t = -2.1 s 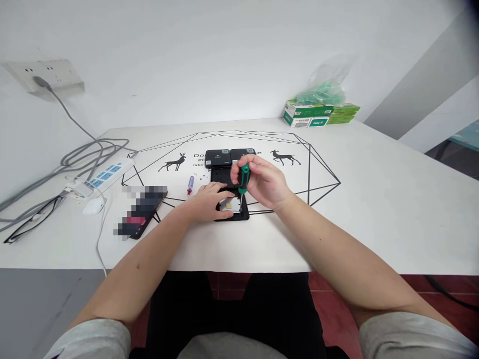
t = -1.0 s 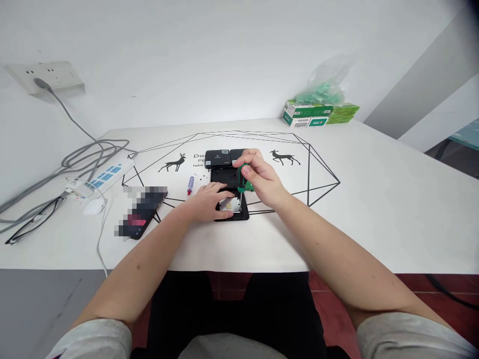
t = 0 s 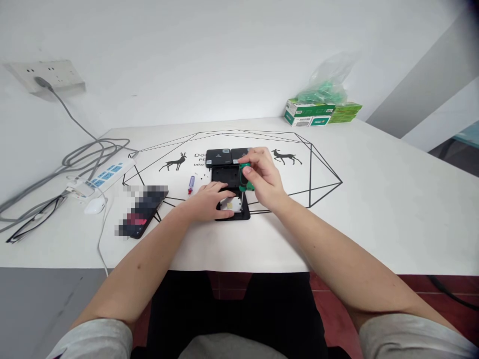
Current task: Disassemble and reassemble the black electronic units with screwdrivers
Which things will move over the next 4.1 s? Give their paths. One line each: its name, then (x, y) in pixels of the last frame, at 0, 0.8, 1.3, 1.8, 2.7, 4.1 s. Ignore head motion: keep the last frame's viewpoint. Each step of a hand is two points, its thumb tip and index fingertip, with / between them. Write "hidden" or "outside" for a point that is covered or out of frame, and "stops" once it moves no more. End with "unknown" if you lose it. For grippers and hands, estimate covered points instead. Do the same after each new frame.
left hand: (233, 214)/(234, 198) (233, 214)/(235, 198) (233, 214)/(234, 197) (233, 213)/(235, 197) (234, 208)/(236, 202) (225, 213)/(223, 197)
right hand: (244, 167)/(239, 164) (245, 167)/(245, 164) (246, 163)/(244, 161) (248, 170)/(242, 160) (243, 159)/(254, 148) (263, 169)/(266, 162)

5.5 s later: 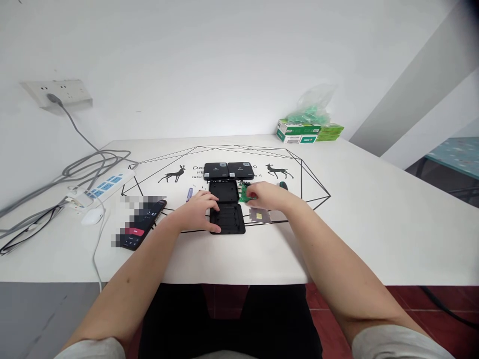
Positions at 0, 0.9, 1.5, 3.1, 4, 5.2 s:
green circuit board: (245, 192) (249, 184) (223, 183) (222, 187) (222, 190) (222, 191)
left hand: (219, 232)/(218, 216) (205, 191)/(205, 189) (214, 182)/(211, 180) (221, 193)/(214, 189) (221, 195)/(215, 188) (216, 203)/(215, 191)
right hand: (251, 203)/(251, 202) (255, 191)/(257, 191) (231, 192)/(233, 191) (230, 189)/(235, 184) (230, 196)/(233, 190) (234, 201)/(240, 200)

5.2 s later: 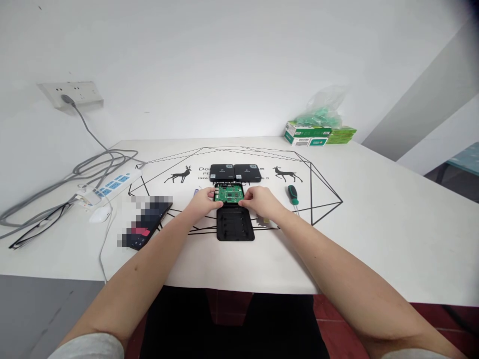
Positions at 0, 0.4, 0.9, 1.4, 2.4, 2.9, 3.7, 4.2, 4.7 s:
green and black screwdriver: (294, 197) (294, 197) (294, 197) (294, 197) (294, 197) (294, 197) (274, 185) (232, 183) (232, 186)
silver metal plate with yellow pad: (263, 220) (263, 220) (264, 219) (262, 216) (233, 224) stops
left hand: (222, 205)/(221, 193) (220, 205)/(219, 191) (221, 207)/(215, 192) (226, 238)/(225, 222) (225, 231)/(226, 210) (224, 228)/(226, 204) (201, 197)/(201, 192) (193, 199)/(194, 194) (201, 191)/(205, 189)
right hand: (240, 203)/(247, 203) (242, 204)/(245, 200) (272, 232)/(271, 216) (270, 228)/(259, 214) (235, 233)/(233, 229) (233, 231)/(228, 220) (269, 177)/(275, 181) (230, 183)/(239, 180) (228, 187)/(237, 181)

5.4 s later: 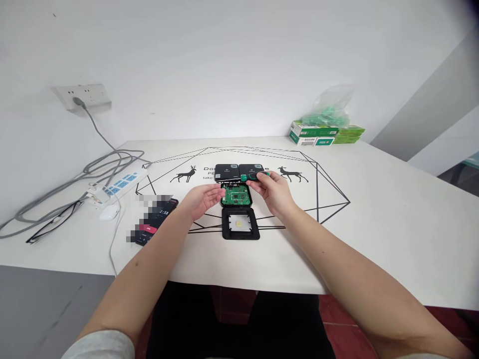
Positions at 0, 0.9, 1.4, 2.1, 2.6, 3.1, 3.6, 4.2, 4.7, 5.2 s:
green and black screwdriver: (250, 177) (250, 178) (247, 179) (251, 176) (244, 187) (236, 193) (234, 195) stops
left hand: (215, 186)/(218, 186) (214, 180)/(215, 181) (211, 180)/(213, 180) (223, 193)/(221, 190) (231, 222)/(234, 220) (228, 222)/(233, 223) (228, 221)/(234, 222) (226, 222)/(235, 222) (229, 224)/(230, 225) (228, 223)/(230, 226)
right hand: (252, 172)/(262, 178) (254, 171)/(261, 177) (252, 174)/(259, 176) (257, 173)/(258, 171) (246, 190)/(242, 170) (236, 196)/(229, 176) (229, 198)/(224, 182) (230, 196)/(233, 181) (240, 189)/(231, 182) (235, 193)/(229, 185)

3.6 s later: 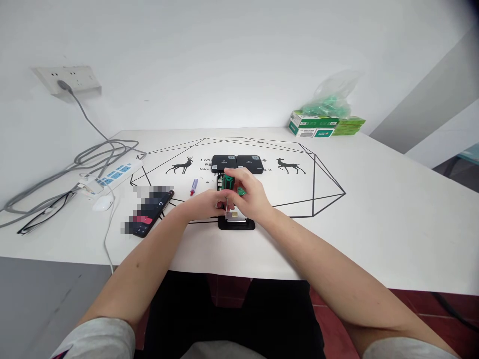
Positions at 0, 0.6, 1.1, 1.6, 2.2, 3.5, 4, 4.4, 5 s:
left hand: (224, 213)/(229, 214) (222, 213)/(231, 213) (224, 215)/(226, 216) (223, 214)/(225, 217) (223, 213)/(224, 215) (219, 208)/(226, 211) (220, 212)/(225, 211) (221, 212)/(224, 211) (221, 214)/(229, 200)
right hand: (224, 189)/(219, 173) (225, 187)/(229, 172) (235, 180)/(226, 173) (230, 184)/(224, 176) (239, 179)/(228, 172) (229, 183)/(232, 171) (228, 184)/(230, 168) (227, 184)/(227, 174) (230, 183)/(231, 172)

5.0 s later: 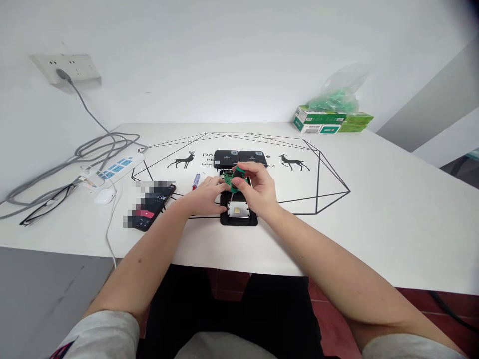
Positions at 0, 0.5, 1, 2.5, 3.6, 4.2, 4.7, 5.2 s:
green and black screwdriver: (237, 179) (239, 178) (237, 180) (237, 177) (240, 171) (247, 164) stops
left hand: (223, 210)/(231, 196) (224, 211)/(226, 181) (224, 211)/(228, 183) unknown
right hand: (234, 178)/(235, 167) (234, 178)/(237, 165) (234, 179)/(235, 167) (234, 176)/(236, 162) (235, 173)/(241, 168) (254, 160)/(261, 158) (254, 160)/(261, 158) (252, 166)/(257, 157)

